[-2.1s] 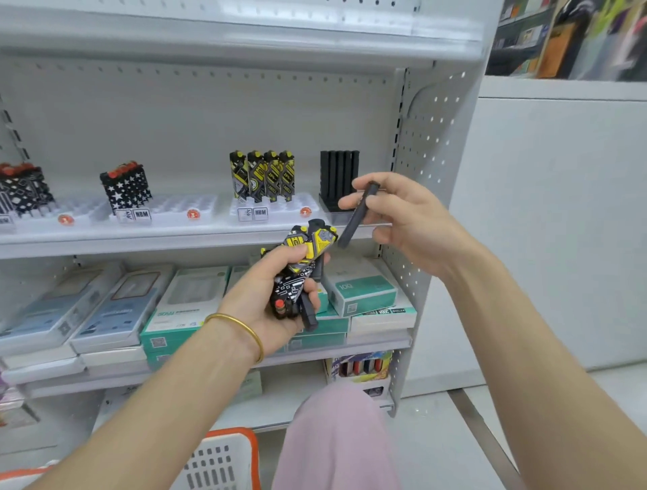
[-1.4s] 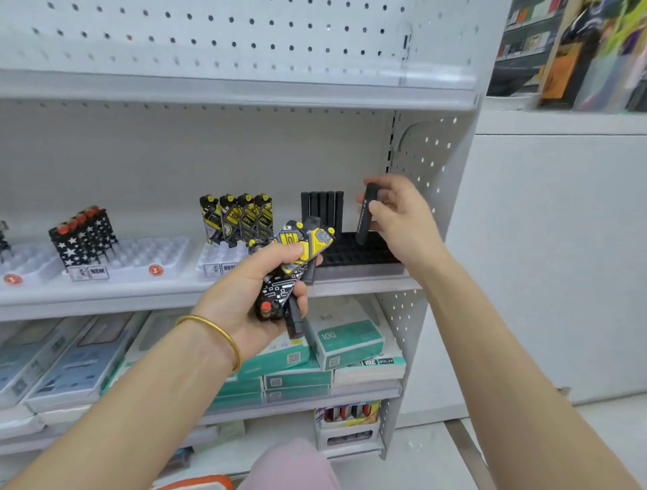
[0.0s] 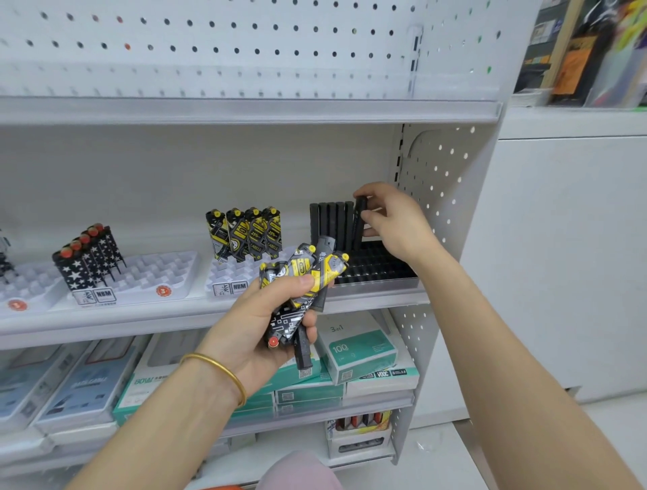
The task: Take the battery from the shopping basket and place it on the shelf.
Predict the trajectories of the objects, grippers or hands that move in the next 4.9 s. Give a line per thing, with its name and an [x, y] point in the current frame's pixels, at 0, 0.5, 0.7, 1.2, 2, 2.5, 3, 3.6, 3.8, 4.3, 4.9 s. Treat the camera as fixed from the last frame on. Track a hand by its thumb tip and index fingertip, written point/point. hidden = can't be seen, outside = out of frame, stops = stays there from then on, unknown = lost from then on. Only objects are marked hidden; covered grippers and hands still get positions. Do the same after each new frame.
bunch of assorted lighters: [300, 291] [301, 290] [305, 289] [306, 286] [303, 285] [303, 285] [293, 286] [224, 301] [203, 294] [191, 288] [195, 286]
slim black lighter: [323, 271] [324, 270] [328, 269] [330, 266] [379, 225] [366, 225] stops
yellow and black lighter: [328, 271] [329, 271] [333, 271] [337, 267] [337, 268] [336, 267] [321, 269] [245, 281] [241, 259] [254, 235] [256, 229]
yellow and black lighter: hidden hidden hidden hidden [306, 255] [306, 255] [296, 255] [228, 259] [210, 254] [199, 247] [204, 245]
black and white patterned lighter with red button: [285, 324] [286, 324] [291, 323] [292, 320] [296, 316] [295, 316] [287, 318] [227, 325] [205, 318] [193, 309] [198, 305]
black lighter with white lettering: [302, 351] [304, 350] [308, 349] [311, 345] [312, 339] [312, 341] [307, 342] [242, 353] [222, 344] [207, 335] [212, 331]
left hand: [320, 286]/[319, 276] [327, 286]/[318, 276] [325, 287]/[321, 275] [332, 283]/[327, 270] [327, 276]/[318, 269] [328, 280]/[318, 273] [318, 279]/[310, 268] [237, 260]/[246, 266] [220, 260]/[222, 262] [204, 254]/[212, 256] [211, 253]/[222, 258]
right hand: [370, 211]/[353, 194] [369, 213]/[357, 197] [364, 219]/[350, 197] [341, 228]/[319, 231] [383, 213]/[376, 209] [365, 212]/[366, 198] [388, 220]/[371, 184] [272, 245]/[272, 248] [291, 236]/[283, 223] [302, 215]/[283, 200] [278, 205]/[291, 189]

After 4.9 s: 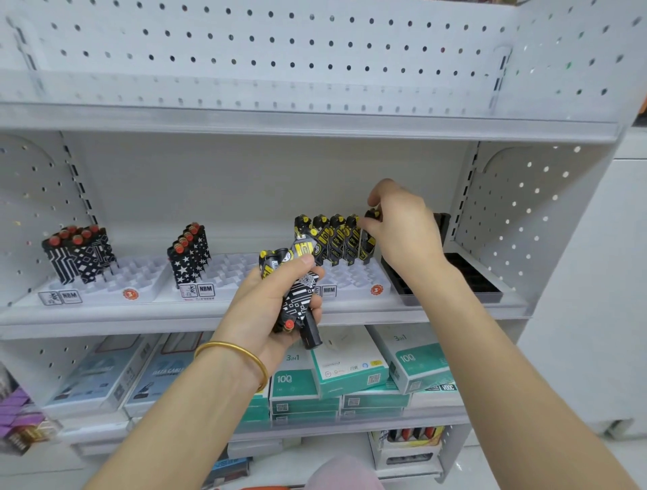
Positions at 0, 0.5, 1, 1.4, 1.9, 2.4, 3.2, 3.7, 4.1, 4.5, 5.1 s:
bunch of assorted lighters: [294, 287] [294, 287] [296, 293] [300, 305] [274, 311] [266, 313] [257, 317] [262, 322] [279, 337] [274, 330] [282, 330]
yellow and black lighter: [303, 249] [303, 248] [308, 253] [315, 263] [312, 251] [301, 250] [305, 241] stops
yellow and black lighter: hidden hidden [272, 268] [280, 278] [252, 282] [242, 282] [237, 288] [248, 288] [267, 291] [330, 232] [324, 245]
black and white patterned lighter with red button: [296, 305] [296, 306] [296, 314] [302, 325] [280, 324] [274, 324] [269, 336] [273, 343] [287, 350] [281, 342] [292, 344]
black lighter with white lettering: [309, 331] [309, 332] [310, 339] [313, 353] [289, 352] [283, 352] hidden hidden hidden hidden hidden
black lighter with white lettering: hidden hidden hidden hidden [265, 277] [255, 279] [245, 285] [257, 287] [257, 293] [257, 300] [264, 303]
left hand: [318, 256]/[313, 261] [317, 256]/[311, 258] [321, 266]/[314, 264] [335, 282]/[329, 272] [302, 280]/[288, 276] [297, 282]/[276, 272] [283, 289]/[277, 281] [295, 295]/[284, 283] [305, 298]/[292, 274] [293, 296]/[289, 292] [298, 296]/[305, 282]
right hand: [363, 213]/[376, 198] [362, 219]/[375, 208] [387, 213]/[373, 198] [325, 236]/[326, 250] [320, 237]/[314, 225] [304, 237]/[297, 213] [293, 223]/[311, 214] [286, 218]/[301, 209] [253, 272]/[256, 262] [335, 213]/[327, 202] [333, 216]/[317, 210]

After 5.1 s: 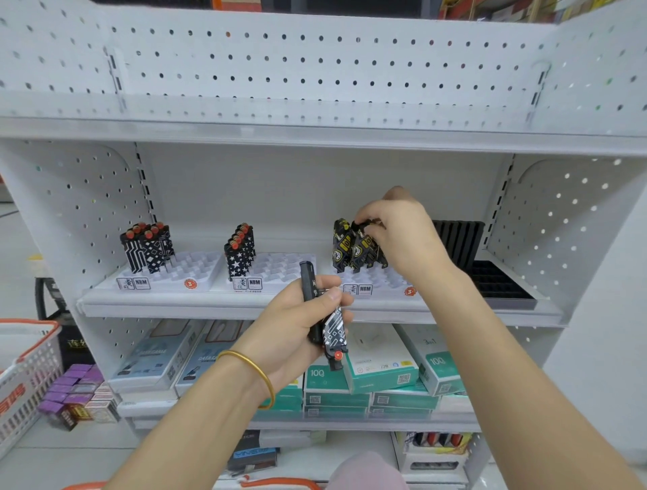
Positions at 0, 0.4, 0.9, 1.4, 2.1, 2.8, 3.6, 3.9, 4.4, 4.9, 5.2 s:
bunch of assorted lighters: [326, 321] [321, 314] [277, 301] [197, 322] [140, 340] [139, 340] [214, 331] hidden hidden hidden hidden
black and white patterned lighter with red button: [335, 334] [330, 319] [288, 288] [191, 246] [149, 248] [139, 255] [142, 254] [142, 254] hidden hidden hidden
black lighter with white lettering: hidden hidden hidden [209, 344] [145, 347] [143, 345] [212, 338] [389, 294] [503, 268] [498, 237] [485, 241]
black lighter with white lettering: [310, 296] [305, 291] [253, 281] [175, 306] [118, 327] [118, 326] [206, 300] [328, 293] [431, 256] [445, 259] [449, 259]
left hand: [341, 291]/[347, 279] [333, 276]/[342, 271] [272, 252]/[280, 255] [204, 288]/[203, 277] [162, 327]/[149, 309] [162, 321]/[155, 303] [239, 318]/[237, 284] [358, 299]/[354, 281] [460, 255]/[449, 246] [457, 260]/[470, 246] [461, 261]/[476, 245]
right hand: [371, 220]/[356, 215] [382, 238]/[353, 210] [281, 301]/[304, 302] [199, 235]/[191, 214] [150, 229]/[139, 219] [124, 232]/[148, 217] [218, 296]/[222, 310] [416, 278]/[414, 276] [479, 273]/[480, 253] [487, 236]/[492, 216] [472, 243]/[478, 224]

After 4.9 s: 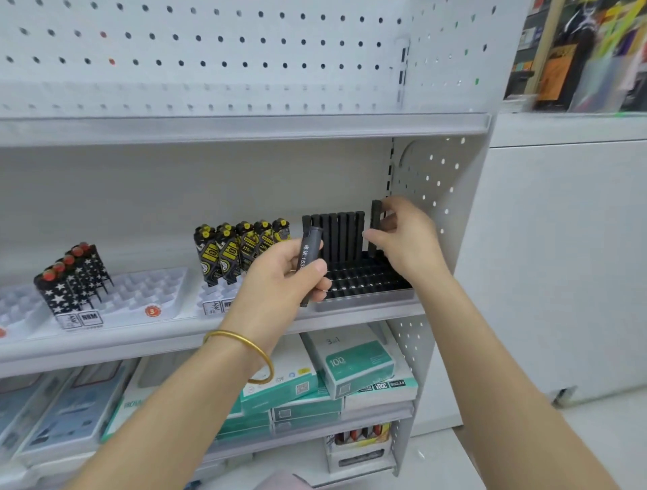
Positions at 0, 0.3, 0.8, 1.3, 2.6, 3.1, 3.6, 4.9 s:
black lighter with white lettering: [308, 261] [311, 261] [319, 256] [352, 246] [376, 232] hidden hidden hidden
left hand: [322, 260]/[330, 244] [326, 261]/[333, 243] [327, 254]/[325, 229] [350, 258]/[336, 216] [361, 292]/[355, 288] outside outside outside
right hand: [367, 227]/[372, 205] [357, 234]/[364, 213] [373, 225]/[374, 198] [361, 238]/[357, 225] [376, 230]/[389, 191] outside outside outside

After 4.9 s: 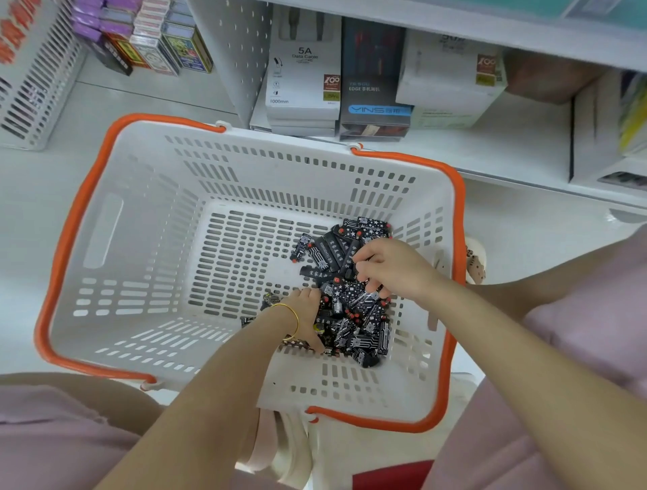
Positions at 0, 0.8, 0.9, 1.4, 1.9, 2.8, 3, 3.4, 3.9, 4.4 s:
handful of black and yellow lighters: [326, 315] [328, 318] [329, 316] [321, 301] [324, 269] [293, 140] [301, 110] [302, 69] outside hidden
black lighter with white lettering: hidden hidden hidden hidden hidden [344, 137] [342, 109] [346, 59] outside hidden
left hand: [325, 348]/[318, 291] [329, 344]/[322, 302] [326, 337]/[321, 299] [321, 320]/[314, 281] [340, 265]/[317, 227] [320, 85]/[320, 88] [338, 55]/[313, 72] outside/[316, 13] unknown
right hand: [360, 261]/[351, 258] [358, 264]/[349, 261] [358, 263]/[349, 260] [364, 254]/[355, 250] [377, 230]/[369, 221] outside outside outside unknown

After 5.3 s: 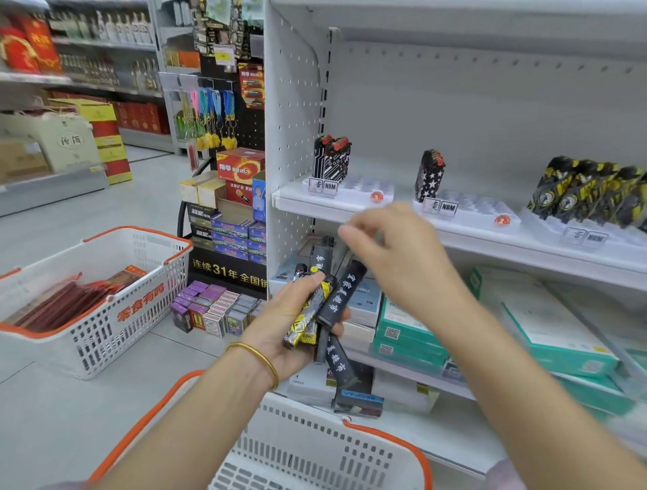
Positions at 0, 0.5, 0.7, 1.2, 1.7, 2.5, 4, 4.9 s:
handful of black and yellow lighters: [320, 303] [324, 308] [324, 316] [324, 316] [321, 321] [410, 332] [572, 309] outside
yellow and black lighter: hidden [340, 324] [345, 329] [354, 335] [351, 341] [507, 320] [644, 184] [644, 184]
black lighter with white lettering: [342, 293] [362, 315] [363, 316] hidden hidden [443, 346] [620, 330] outside
left hand: [331, 275]/[337, 275] [337, 290]/[333, 288] [335, 291]/[332, 286] [342, 295]/[340, 292] [337, 299]/[328, 297] [430, 311]/[428, 309] [641, 286]/[571, 282] outside
right hand: [339, 225]/[338, 237] [323, 324]/[328, 284] [340, 322]/[338, 284] [349, 330]/[351, 300] [346, 339]/[346, 308] [516, 300]/[515, 292] outside outside

